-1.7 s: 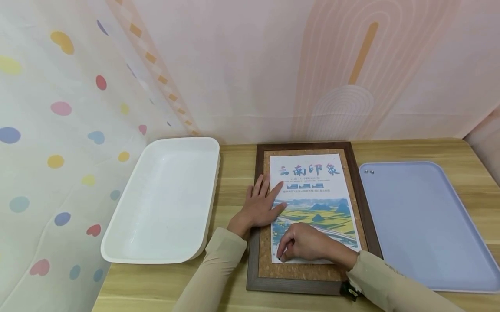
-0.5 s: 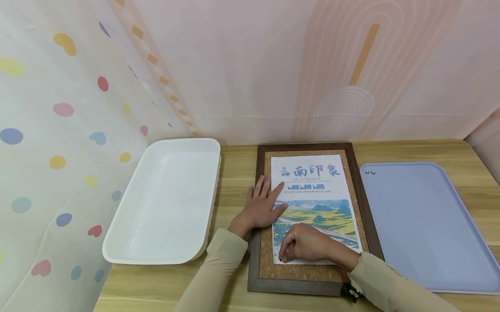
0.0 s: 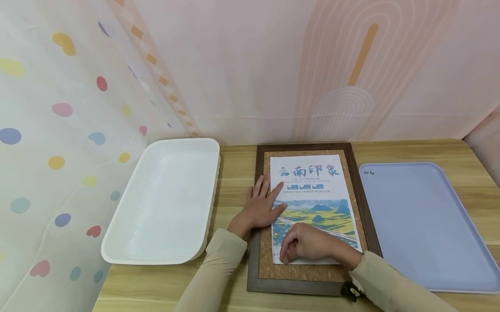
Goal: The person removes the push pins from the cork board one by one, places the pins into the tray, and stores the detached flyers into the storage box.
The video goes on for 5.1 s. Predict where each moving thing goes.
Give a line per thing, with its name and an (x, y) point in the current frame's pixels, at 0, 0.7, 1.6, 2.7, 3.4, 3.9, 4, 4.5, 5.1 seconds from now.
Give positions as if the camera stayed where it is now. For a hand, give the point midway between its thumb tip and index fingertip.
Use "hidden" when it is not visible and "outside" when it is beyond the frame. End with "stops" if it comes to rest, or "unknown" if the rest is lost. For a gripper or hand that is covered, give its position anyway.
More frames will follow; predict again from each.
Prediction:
silver push pin: hidden hidden hidden (314, 223) (340, 206) (358, 189) (362, 185) (376, 175) (376, 173)
right hand: (270, 258) (271, 256) (272, 249) (305, 222) (330, 205) (347, 188) (350, 185) (363, 174) (361, 171)

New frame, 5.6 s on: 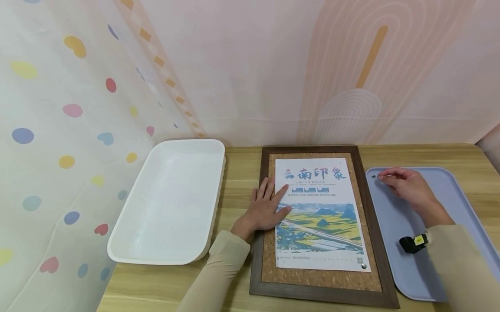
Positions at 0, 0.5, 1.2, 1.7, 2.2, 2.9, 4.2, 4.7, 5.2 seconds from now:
right hand: (365, 176) (363, 178) (363, 179) (363, 179) (363, 180) (355, 199) (342, 247) (346, 262) (347, 267)

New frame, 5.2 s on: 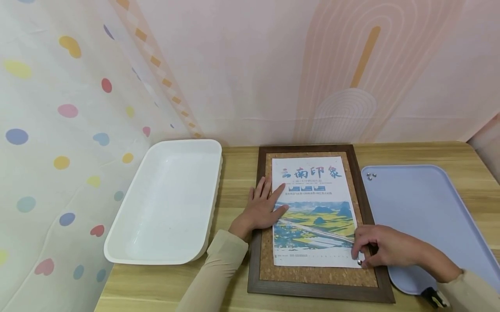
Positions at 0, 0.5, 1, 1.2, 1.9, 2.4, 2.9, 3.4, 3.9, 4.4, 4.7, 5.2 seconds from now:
right hand: (344, 263) (345, 264) (345, 264) (345, 264) (345, 264) (346, 264) (351, 269) (349, 266) (348, 260) (346, 254) (346, 251) (347, 247)

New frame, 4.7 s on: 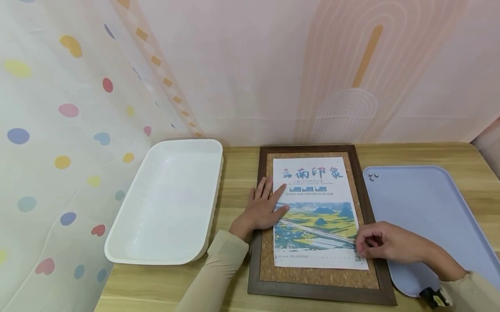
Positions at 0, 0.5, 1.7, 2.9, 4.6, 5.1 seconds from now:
silver push pin: hidden hidden (383, 205) (385, 186) (379, 180) (379, 179)
right hand: (347, 253) (348, 249) (370, 203) (371, 183) (368, 178) (367, 178)

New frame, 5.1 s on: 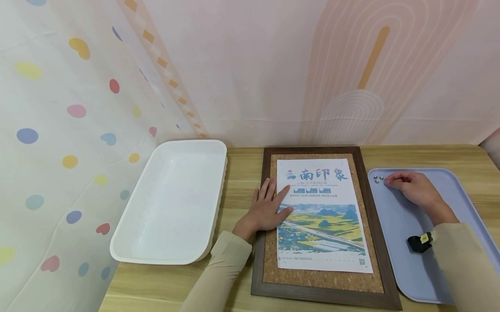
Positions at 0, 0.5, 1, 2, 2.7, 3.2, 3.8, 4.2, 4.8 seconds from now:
right hand: (372, 180) (373, 179) (373, 179) (374, 179) (358, 174) (347, 173) (338, 173) stops

